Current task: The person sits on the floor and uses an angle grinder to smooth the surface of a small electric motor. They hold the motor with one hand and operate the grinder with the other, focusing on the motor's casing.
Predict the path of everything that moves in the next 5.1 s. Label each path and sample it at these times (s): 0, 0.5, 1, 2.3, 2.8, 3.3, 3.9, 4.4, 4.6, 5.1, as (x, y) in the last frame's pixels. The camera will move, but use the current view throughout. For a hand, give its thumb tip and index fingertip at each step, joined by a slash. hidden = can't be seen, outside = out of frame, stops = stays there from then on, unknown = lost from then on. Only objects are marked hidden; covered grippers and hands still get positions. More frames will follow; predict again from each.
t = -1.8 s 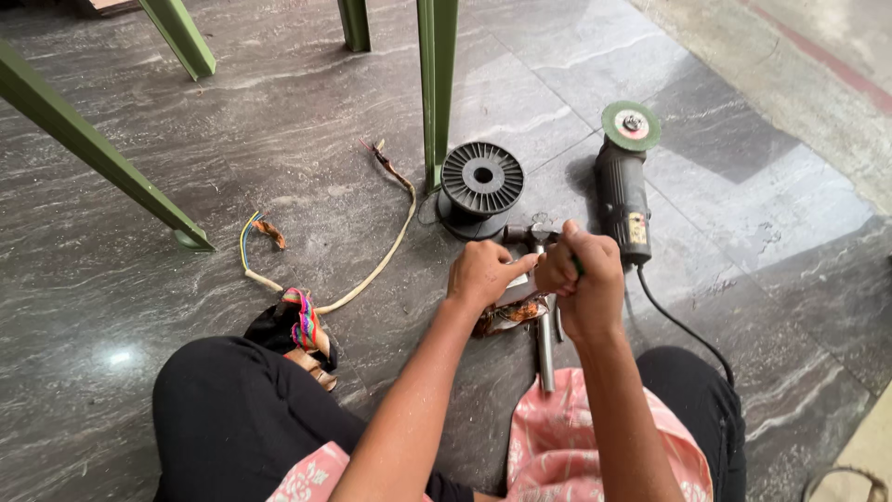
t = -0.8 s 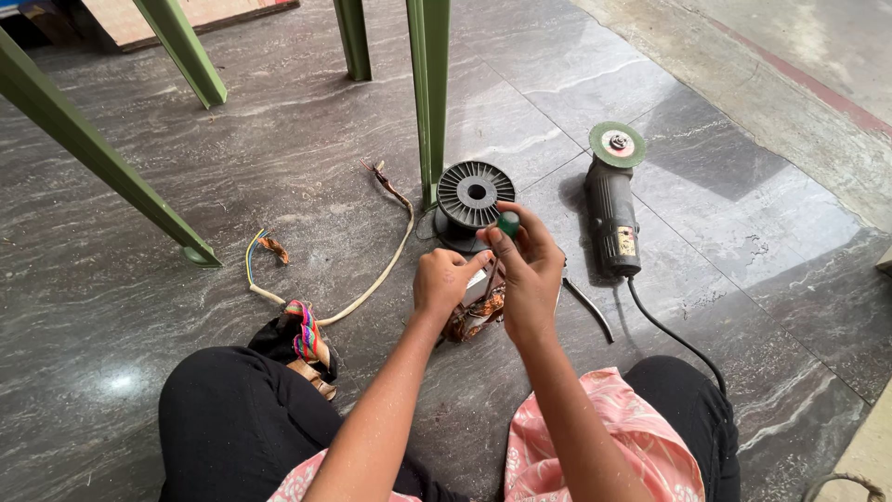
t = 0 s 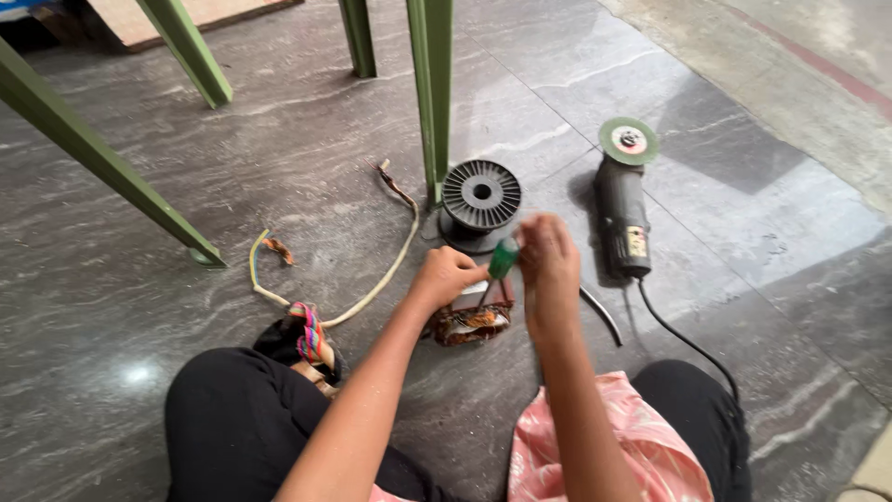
brown motor stator with copper windings: (472, 312) (469, 305) (475, 318) (472, 312) (477, 290) stops
green-handled screwdriver: (499, 266) (518, 254) (508, 272) hidden hidden hidden (580, 304) stops
metal pliers: (591, 301) (591, 301) (591, 301) (591, 301) (591, 301) (591, 301) (582, 297) (587, 298) (586, 297) (638, 287)
left hand: (490, 271)/(478, 273) (484, 258)/(459, 281) (495, 285)/(486, 284) (508, 288)/(476, 293) (473, 243)/(460, 264) (480, 249)/(465, 274) stops
right hand: (545, 215)/(530, 218) (478, 226)/(505, 249) (506, 225)/(504, 239) (617, 234)/(611, 286) (579, 281)/(587, 276) (552, 315)/(588, 275) (575, 306)/(601, 292) (585, 295)/(598, 293) (586, 295)/(600, 291) (614, 269)/(627, 254)

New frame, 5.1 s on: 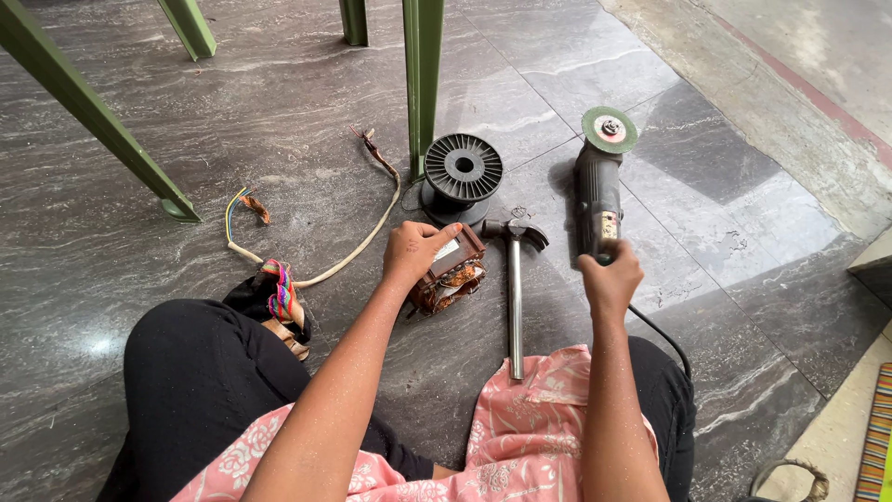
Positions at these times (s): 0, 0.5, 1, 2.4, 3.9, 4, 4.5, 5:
metal pliers: (602, 252) (638, 235) (479, 330) (491, 332) (515, 306) (518, 297) (504, 291) (611, 277)
left hand: (462, 229)/(445, 253) (460, 230)/(443, 252) (455, 224)/(439, 244) (466, 250)/(440, 262) (462, 235)/(440, 250) (458, 226)/(440, 244) (447, 226)/(431, 251) (450, 218)/(419, 249)
right hand: (587, 258)/(601, 245) (622, 238)/(630, 212) (475, 312)/(447, 305) (501, 372)/(483, 346) (497, 317)/(504, 336) (499, 307)/(502, 328) (480, 308)/(495, 329) (587, 292)/(592, 281)

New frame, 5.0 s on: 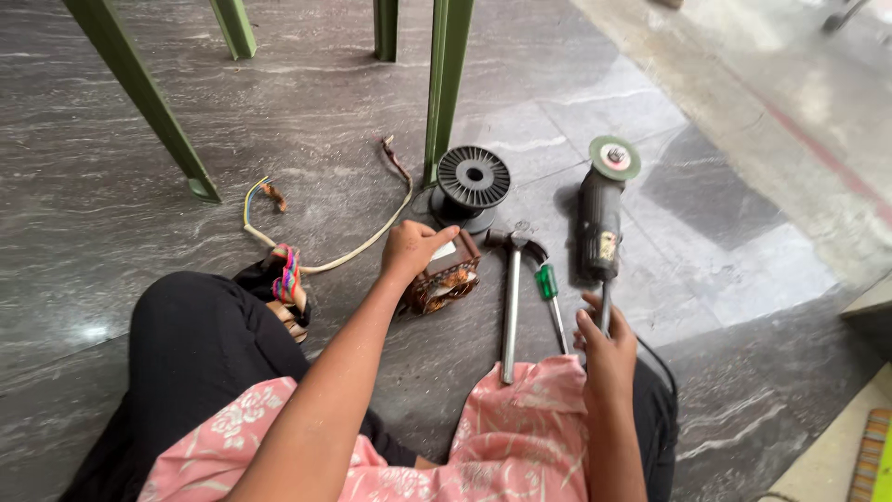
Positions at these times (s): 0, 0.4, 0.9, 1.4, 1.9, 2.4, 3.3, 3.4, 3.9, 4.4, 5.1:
brown motor stator with copper windings: (445, 271) (450, 247) (449, 250) (447, 256) (449, 255) (448, 254) (445, 260) stops
metal pliers: (606, 296) (458, 293) (439, 272) (447, 268) (444, 250) (458, 246) (466, 260) (463, 257) hidden (536, 285) (546, 320)
left hand: (456, 230)/(424, 257) (440, 210)/(424, 233) (442, 213)/(429, 232) (441, 216)/(429, 237) stops
right hand: (583, 312)/(589, 302) (438, 336)/(438, 318) (445, 349)/(445, 338) (439, 362)/(441, 343) (442, 349)/(446, 334) (448, 343)/(450, 329) (443, 368)/(450, 354) (443, 370)/(448, 355) (511, 334)/(514, 310) (520, 329)/(521, 307) (547, 325)/(546, 318)

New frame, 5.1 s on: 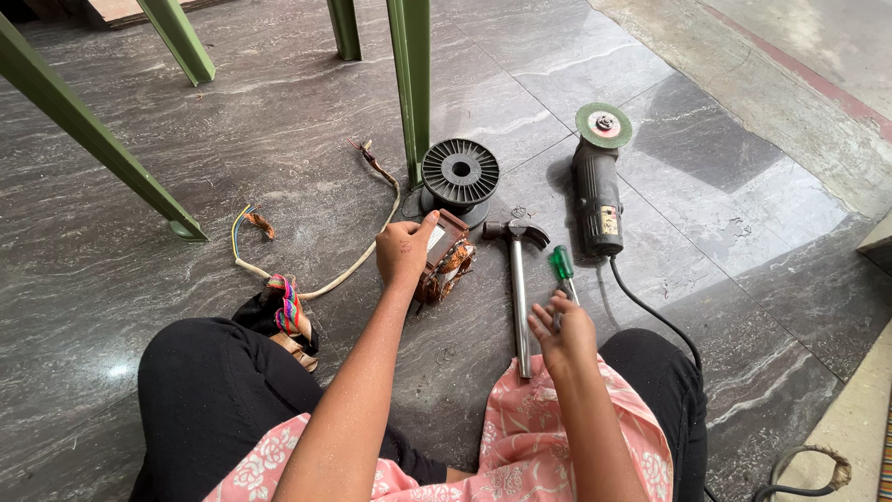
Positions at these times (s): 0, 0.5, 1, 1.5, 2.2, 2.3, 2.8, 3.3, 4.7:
brown motor stator with copper windings: (446, 257) (444, 255) (445, 256) (446, 255) (439, 249) (437, 249) (434, 236) (429, 223) (425, 242)
metal pliers: (557, 319) (556, 266) stops
claw hammer with steel handle: (519, 289) (519, 289) (539, 262) (725, 298) (777, 323) stops
angle grinder with green disc: (598, 187) (598, 187) (598, 187) (598, 187) (598, 187) (598, 187) (598, 175) (591, 187) (560, 244)
left hand: (437, 215)/(428, 238) (442, 221)/(431, 250) (446, 221)/(432, 253) (440, 225)/(426, 254) (423, 222)/(420, 259) (419, 219)/(416, 253) (413, 214)/(407, 244) (409, 203)/(404, 234) (401, 207)/(360, 213)
right hand: (558, 303)/(556, 295) (526, 300)/(548, 279) (533, 285)/(533, 293) (707, 303)/(708, 311) (748, 356)/(783, 345) (738, 325)/(770, 303) (570, 245)/(596, 211) (565, 253)/(586, 222) (529, 282)/(532, 280)

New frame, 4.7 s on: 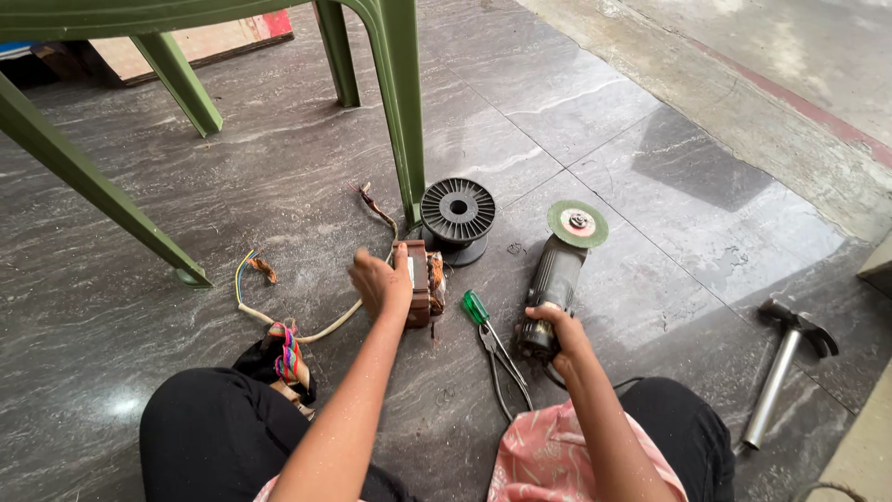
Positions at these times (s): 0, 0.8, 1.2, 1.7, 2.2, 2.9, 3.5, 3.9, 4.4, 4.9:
angle grinder with green disc: (556, 279) (551, 287) (550, 292) (551, 289) (558, 263) (811, 215) (517, 291) (538, 297) (549, 298) (555, 299)
black plastic spool: (457, 219) (482, 211) (457, 158) (461, 151) stops
left hand: (401, 243)/(361, 249) (451, 207)/(450, 215) (471, 175)/(459, 177) (554, 283)/(510, 260) (573, 285)/(557, 287) (808, 316)/(748, 250) (518, 353)/(479, 298) (530, 357)/(496, 298) (540, 357)/(512, 300) (545, 365)/(504, 294)
right hand: (531, 313)/(534, 310) (524, 330)/(535, 323) (520, 341)/(538, 335) (532, 322)/(527, 323) (603, 282)/(549, 295) outside/(785, 258) (522, 293)/(480, 279) (537, 301)/(501, 279) (546, 303)/(508, 271) (551, 309)/(522, 274)

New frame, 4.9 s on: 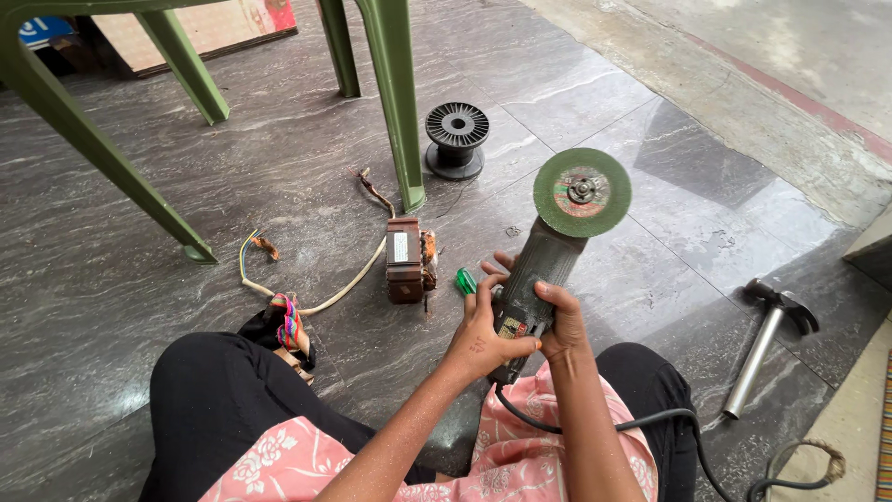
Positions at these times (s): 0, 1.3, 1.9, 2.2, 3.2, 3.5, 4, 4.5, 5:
angle grinder with green disc: (541, 272) (540, 278) (543, 281) (541, 280) (544, 280) (542, 281) (542, 282) (548, 285) (520, 296)
left hand: (536, 344)/(497, 277) (520, 384)/(496, 275) (489, 370)/(496, 278) (485, 368)/(496, 278) (486, 360)/(495, 281) (483, 359)/(495, 279) (484, 362)/(502, 281) (395, 263)/(393, 246) (409, 245)/(414, 254)
right hand: (540, 287)/(514, 255) (543, 279)/(521, 265) (549, 278)/(522, 262) (546, 279)/(519, 264) (548, 279)/(523, 266) (546, 278)/(521, 266) (545, 276)/(517, 267) (541, 287)/(523, 277) (499, 313)/(514, 295)

